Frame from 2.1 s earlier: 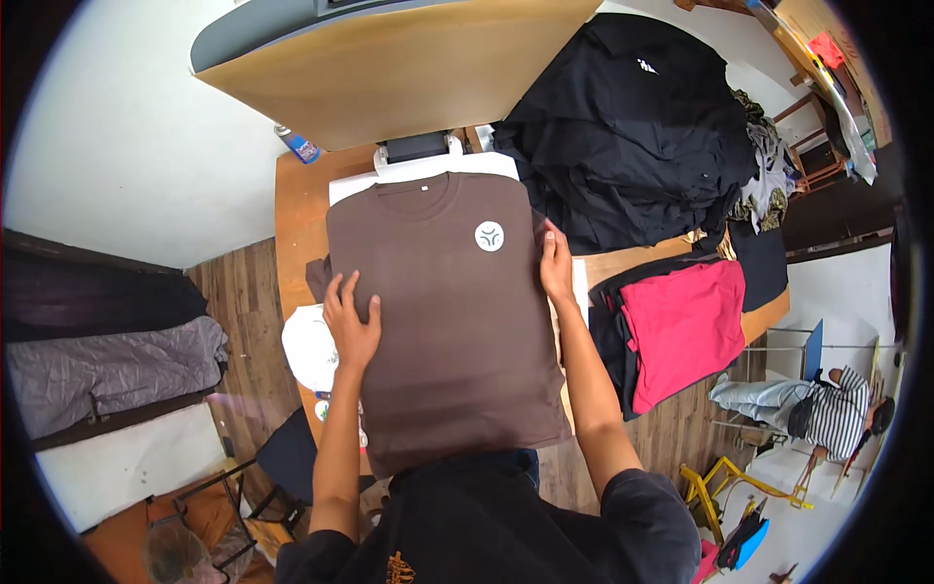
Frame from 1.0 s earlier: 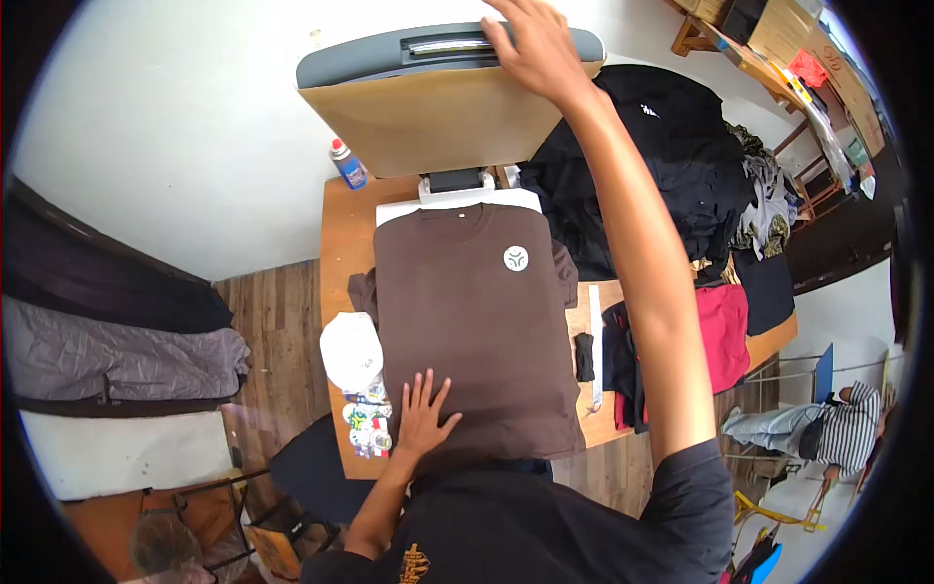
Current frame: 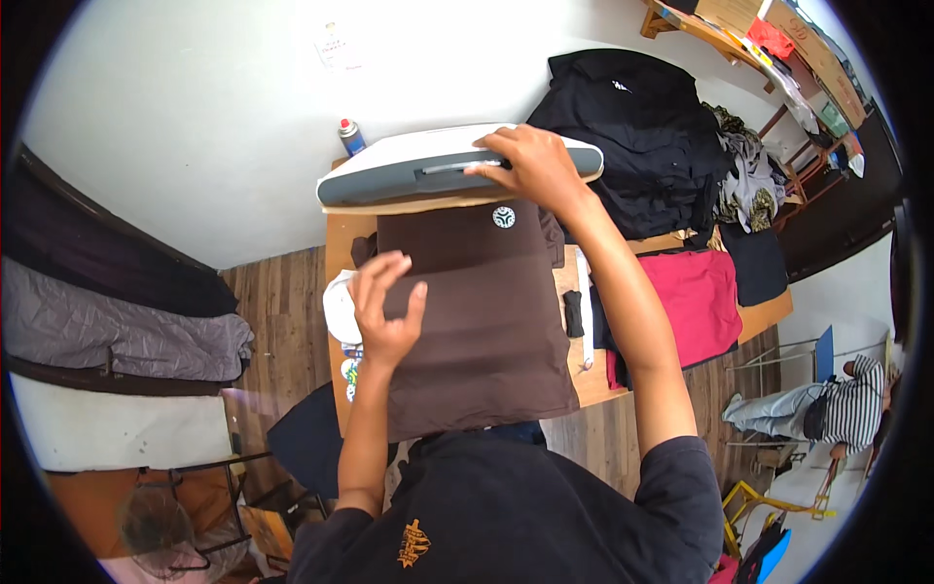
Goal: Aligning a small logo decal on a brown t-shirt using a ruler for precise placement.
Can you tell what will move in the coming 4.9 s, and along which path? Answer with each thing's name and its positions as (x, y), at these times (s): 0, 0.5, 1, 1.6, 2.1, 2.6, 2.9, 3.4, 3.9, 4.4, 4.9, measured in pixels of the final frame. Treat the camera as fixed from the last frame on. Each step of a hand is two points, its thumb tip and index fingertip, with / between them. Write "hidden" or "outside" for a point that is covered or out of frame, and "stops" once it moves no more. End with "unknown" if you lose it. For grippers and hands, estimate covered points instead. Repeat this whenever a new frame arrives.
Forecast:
white heat press lid: (455, 161) (461, 207) (461, 237) stops
white paper tray with scraps: (341, 307) (341, 307) (341, 307) (341, 307) (341, 307) (341, 307) (341, 307) (353, 305) (341, 296) (421, 278) (431, 282)
left hand: (417, 285)/(405, 259) (456, 299)/(459, 280) (456, 335)/(458, 324) (455, 342)/(460, 331) (474, 363)/(461, 331) (460, 360)/(461, 337) (371, 343)/(354, 328) (356, 344)/(352, 330) (344, 340)/(343, 331) (409, 332)/(412, 321) (420, 347)/(420, 329)
right hand: (470, 167)/(487, 143) (481, 290)/(484, 264) (480, 331)/(483, 313) (481, 338)/(479, 323) (467, 296)/(466, 275) (478, 295)/(472, 280) (504, 303)/(498, 304) (499, 304)/(494, 307) (494, 296)/(492, 286) (497, 293)/(495, 283) (498, 296)/(500, 287)

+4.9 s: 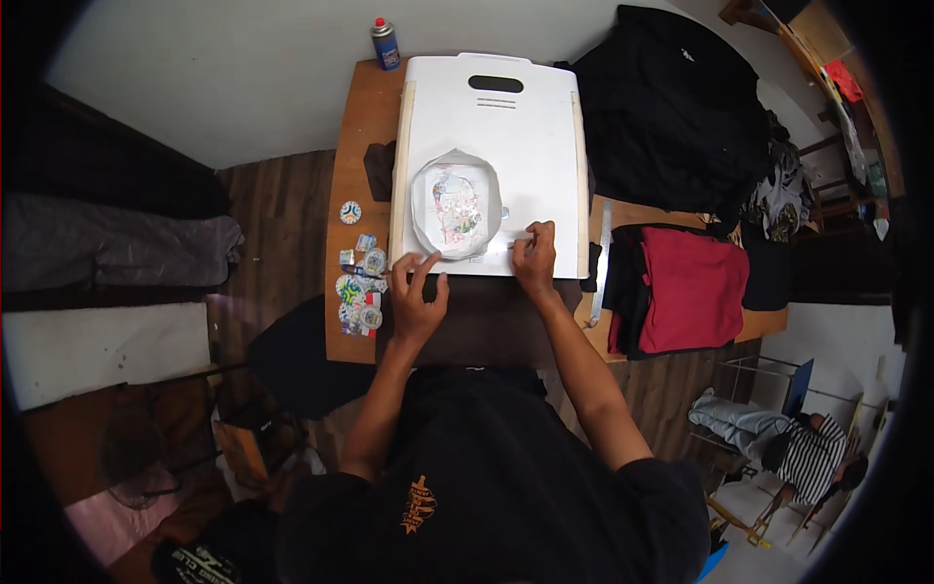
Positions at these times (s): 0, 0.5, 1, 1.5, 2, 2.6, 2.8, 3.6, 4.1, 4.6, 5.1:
small blue-handled scissors: (358, 272) (358, 272) (358, 272) (356, 265) (333, 294) (494, 341) (502, 352) (483, 339) stops
left hand: (430, 274)/(435, 254) (404, 322)/(408, 316) (345, 277)/(346, 265) (349, 280)/(354, 266) (329, 302)/(329, 288) (475, 352)/(474, 336) (483, 357)/(476, 355) (353, 291)/(348, 293) (358, 284)/(365, 271) (366, 279)/(359, 261) (365, 286)/(361, 273)
right hand: (523, 233)/(528, 223) (528, 234)/(531, 228) (529, 233)/(529, 225) (527, 235)/(524, 233) (528, 237)/(521, 239) (489, 325)/(483, 318) (501, 330)/(493, 327) (474, 333)/(487, 330) stops

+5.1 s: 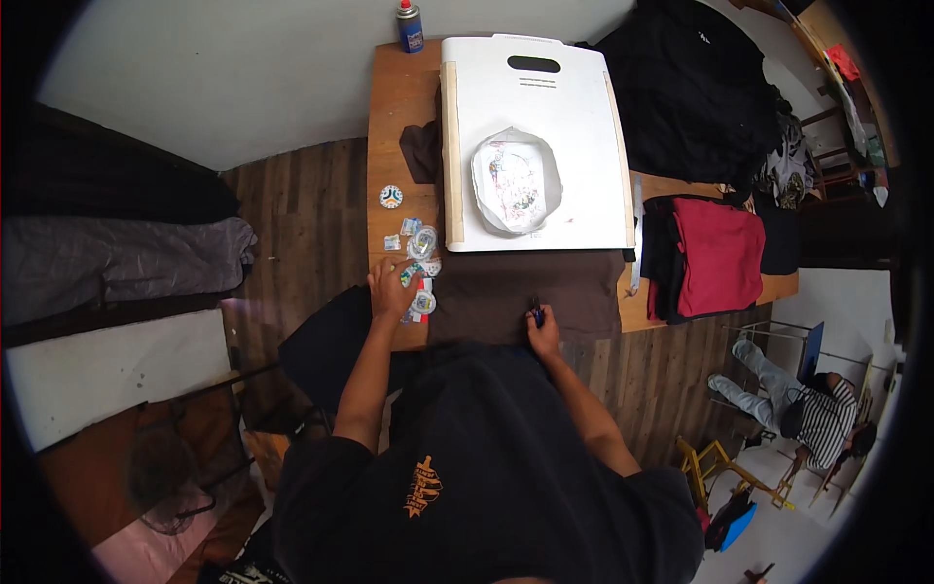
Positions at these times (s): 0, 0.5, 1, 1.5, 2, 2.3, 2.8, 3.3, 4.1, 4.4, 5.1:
white paper tray with scraps: (515, 180) (515, 180) (515, 180) (515, 180) (515, 180) (515, 180) (515, 180) (515, 180) (527, 205) (531, 209) (536, 202)
small blue-handled scissors: (539, 312) (538, 313) (537, 313) (537, 313) (535, 313) (535, 313) (535, 313) (544, 309) (582, 228) (580, 254) (565, 251)
round teal and yellow logo decal: hidden hidden (416, 270) (410, 273) (416, 269) (415, 269) (414, 252) (445, 244) (486, 261) (511, 264) (538, 242)
left hand: (412, 271)/(406, 259) (406, 271)/(401, 257) (415, 276)/(409, 259) (415, 268)/(407, 257) (418, 268)/(405, 257) (416, 267)/(407, 257) (420, 253)/(410, 244) (429, 226)/(424, 218) (478, 258)/(467, 234) (505, 261)/(493, 235) (531, 242)/(520, 215)
right hand: (524, 309)/(533, 307) (525, 310)/(532, 309) (524, 310)/(532, 310) (525, 309)/(532, 308) (524, 310)/(531, 310) (524, 310)/(531, 309) (525, 309)/(532, 308) (532, 297)/(535, 299) (557, 229)/(570, 229) (577, 235)/(568, 239) (570, 255)/(549, 267)

